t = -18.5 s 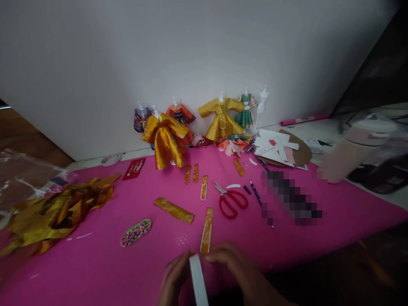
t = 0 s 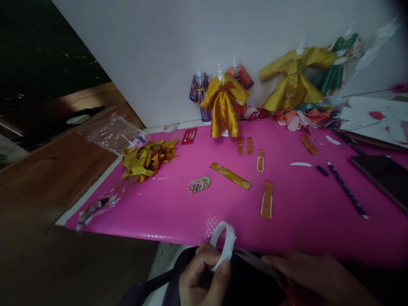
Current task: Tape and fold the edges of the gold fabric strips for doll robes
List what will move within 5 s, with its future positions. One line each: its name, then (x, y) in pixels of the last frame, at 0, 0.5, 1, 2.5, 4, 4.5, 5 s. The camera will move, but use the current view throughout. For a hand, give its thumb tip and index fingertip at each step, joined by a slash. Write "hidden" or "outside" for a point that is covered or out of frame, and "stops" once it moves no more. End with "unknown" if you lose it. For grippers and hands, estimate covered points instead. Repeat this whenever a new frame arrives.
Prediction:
white tape roll: hidden (226, 247) (227, 247) (194, 221) (181, 205) stops
small piece of white tape: hidden hidden hidden (236, 236) (235, 244) (233, 248) (238, 253)

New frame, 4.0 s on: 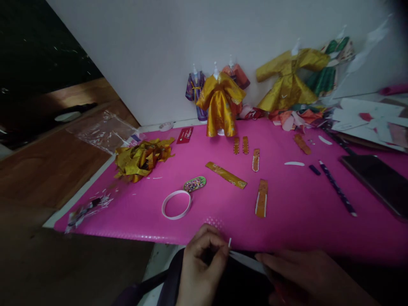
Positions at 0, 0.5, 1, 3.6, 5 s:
red-handled scissors: (268, 274) (273, 276) (274, 282) (277, 274) (291, 191)
small piece of white tape: (229, 244) (228, 247) (233, 253) (230, 256) hidden
left hand: (227, 244)/(225, 260) (221, 245)/(222, 265) (224, 248)/(224, 268) (226, 253)/(225, 268) unknown
right hand: (275, 289)/(257, 266) (277, 304)/(260, 293) (274, 296)/outside (280, 296)/(255, 267) (289, 193)/(290, 186)

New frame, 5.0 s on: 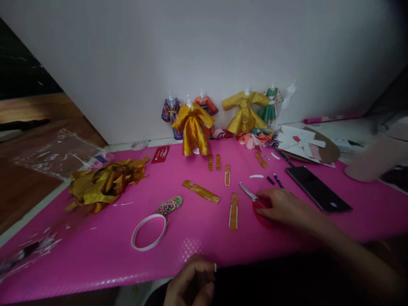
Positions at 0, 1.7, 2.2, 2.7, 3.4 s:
gold fabric strip with taped long edges: (233, 212) (233, 212) (233, 212) (223, 217) (216, 184)
right hand: (256, 205)/(256, 198) (235, 193)/(233, 187) (233, 197)/(224, 191) (222, 194)/(212, 187) (228, 185)/(226, 171)

